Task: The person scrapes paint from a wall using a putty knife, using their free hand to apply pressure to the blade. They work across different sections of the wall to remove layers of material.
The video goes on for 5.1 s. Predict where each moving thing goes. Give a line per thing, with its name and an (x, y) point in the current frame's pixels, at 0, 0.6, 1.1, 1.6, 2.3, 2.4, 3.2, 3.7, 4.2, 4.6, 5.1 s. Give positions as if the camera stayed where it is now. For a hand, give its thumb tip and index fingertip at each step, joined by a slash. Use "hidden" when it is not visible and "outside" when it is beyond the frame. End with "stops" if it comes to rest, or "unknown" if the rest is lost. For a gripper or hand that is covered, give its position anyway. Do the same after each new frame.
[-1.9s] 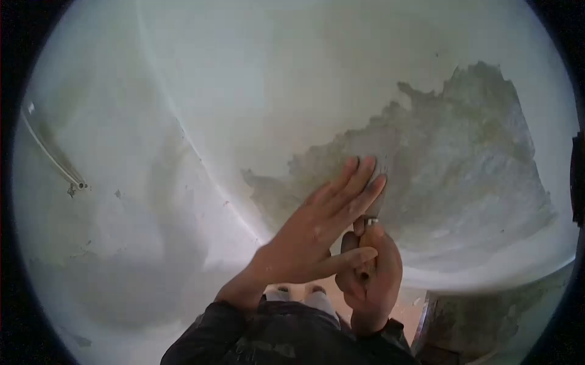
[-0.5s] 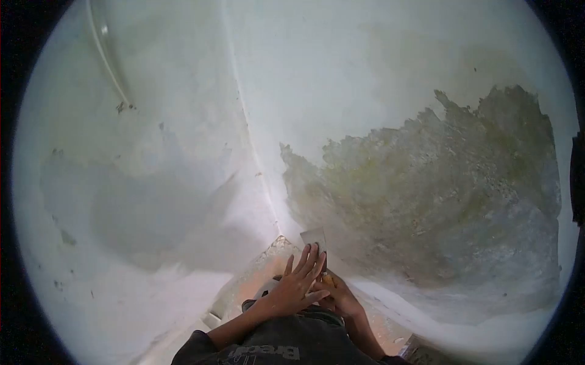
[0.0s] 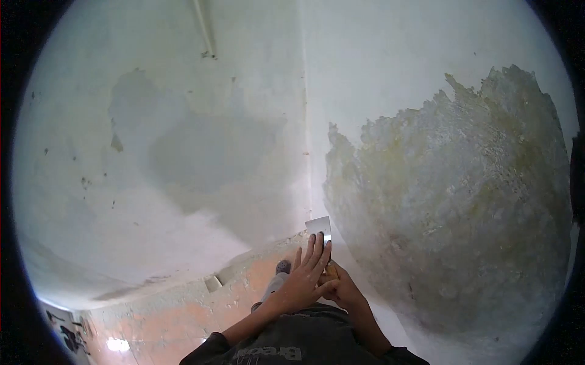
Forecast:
putty knife with wooden handle: (323, 251) (340, 247) (348, 246) (366, 223) (380, 165) (378, 161) (378, 144) (368, 153) (366, 157) (371, 157) (371, 163)
right hand: (323, 269)/(318, 258) (336, 268)/(328, 252) (343, 264)/(331, 250) (354, 246)/(346, 236) (382, 192)/(371, 176) (372, 187)/(370, 167) (342, 186)/(362, 169) (357, 170)/(352, 175) (366, 182)/(347, 173) (375, 184)/(355, 176) (374, 192)/(352, 191)

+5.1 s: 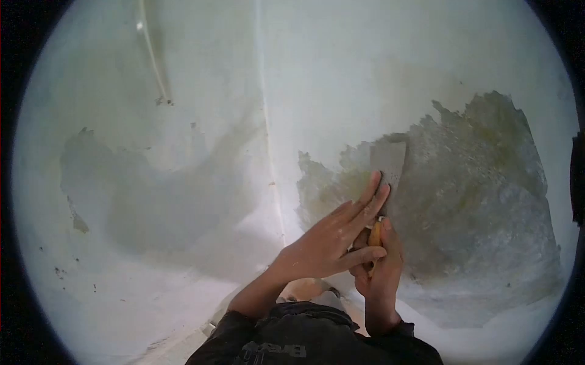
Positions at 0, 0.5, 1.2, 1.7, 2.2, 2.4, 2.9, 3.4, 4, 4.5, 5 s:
putty knife with wooden handle: (383, 199) (415, 191) (436, 180) (436, 184) (436, 185) (436, 182) (434, 177) (436, 176) (432, 183) (435, 178) (447, 189)
left hand: (383, 260)/(386, 187) (418, 264)/(421, 173) (435, 249)/(442, 163) (440, 240)/(442, 162) (442, 225)/(442, 160) (443, 223)/(441, 158) (440, 218)/(439, 155) (445, 223)/(444, 153) (438, 229)/(443, 163) unknown
right hand: (392, 222)/(370, 226) (377, 235)/(397, 208) (390, 236)/(415, 194) (389, 226)/(404, 198) (427, 216)/(411, 189) (438, 208)/(416, 185) (430, 196)/(407, 173) (434, 203)/(414, 170) (435, 207)/(416, 180) (438, 203)/(418, 185) (449, 209)/(431, 199)

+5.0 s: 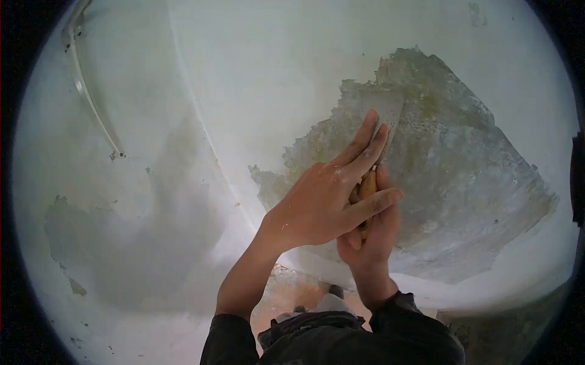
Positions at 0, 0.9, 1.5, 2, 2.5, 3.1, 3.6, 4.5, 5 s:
putty knife with wooden handle: (377, 153) (381, 153) (309, 290) (326, 262) (324, 223) (309, 181) (311, 179) (322, 174) (307, 182)
left hand: (395, 198)/(379, 127) (398, 190)/(382, 127) (317, 308)/(307, 295) (349, 277)/(318, 256) (344, 242)/(316, 213) (320, 197)/(304, 163) (318, 194)/(305, 159) (334, 195)/(317, 152) unknown
right hand: (388, 171)/(362, 167) (393, 168)/(369, 166) (316, 301)/(319, 308) (338, 268)/(325, 282) (334, 235)/(321, 244) (315, 200)/(300, 201) (302, 219)/(302, 200) (302, 226)/(306, 191) (293, 229)/(294, 205)

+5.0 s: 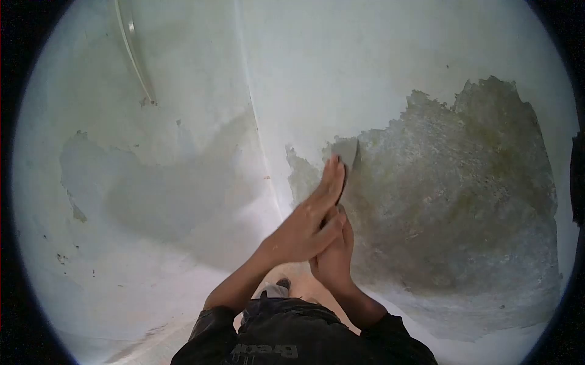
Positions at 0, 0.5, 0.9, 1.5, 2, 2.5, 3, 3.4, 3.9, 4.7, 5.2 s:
putty knife with wooden handle: (338, 189) (334, 186) (334, 191) (325, 171) (328, 174) (347, 185) (346, 194) (354, 189) (356, 187) (359, 188) (342, 186)
right hand: (304, 233)/(316, 208) (298, 231)/(309, 211) (299, 221)/(307, 203) (326, 194)/(307, 195) (332, 197)/(315, 198) (339, 211)/(325, 198) (314, 232)/(317, 215) (318, 241)/(326, 220) (354, 216)/(328, 210) (356, 216)/(331, 211) (341, 208)/(320, 201)

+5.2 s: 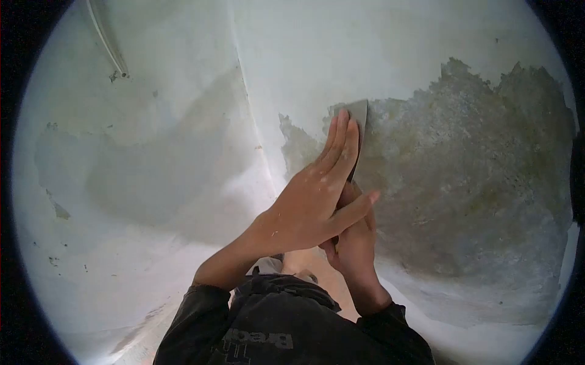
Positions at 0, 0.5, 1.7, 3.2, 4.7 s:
putty knife with wooden handle: (350, 162) (344, 163) (320, 241) (344, 185) (335, 179)
left hand: (372, 194)/(351, 113) (360, 196)/(344, 122) (334, 257)/(315, 220) (355, 210)/(340, 165) (340, 204)/(334, 156)
right hand: (348, 188)/(322, 179) (338, 188)/(321, 187) (323, 254)/(315, 252) (349, 209)/(349, 182) (336, 198)/(336, 177)

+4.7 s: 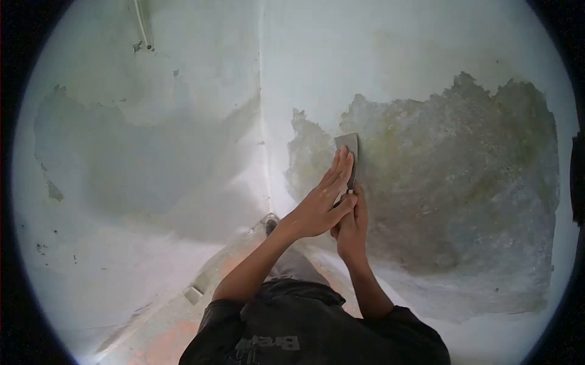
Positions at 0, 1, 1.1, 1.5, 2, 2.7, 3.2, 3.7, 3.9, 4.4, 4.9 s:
putty knife with wooden handle: (349, 177) (359, 163) (357, 159) (358, 158) (357, 157) (358, 148) (360, 151) (382, 166) (385, 166) (386, 153) (380, 197)
left hand: (354, 200)/(350, 155) (362, 194)/(360, 140) (363, 187)/(360, 134) unknown
right hand: (349, 195)/(348, 176) (352, 188)/(348, 168) (351, 182)/(347, 163) (347, 183)/(343, 164) (340, 193)/(340, 174) (345, 177)/(348, 154) (345, 182)/(353, 157) (367, 189)/(374, 165) (374, 183)/(377, 161) (380, 174)/(373, 156) (369, 218)/(356, 213)

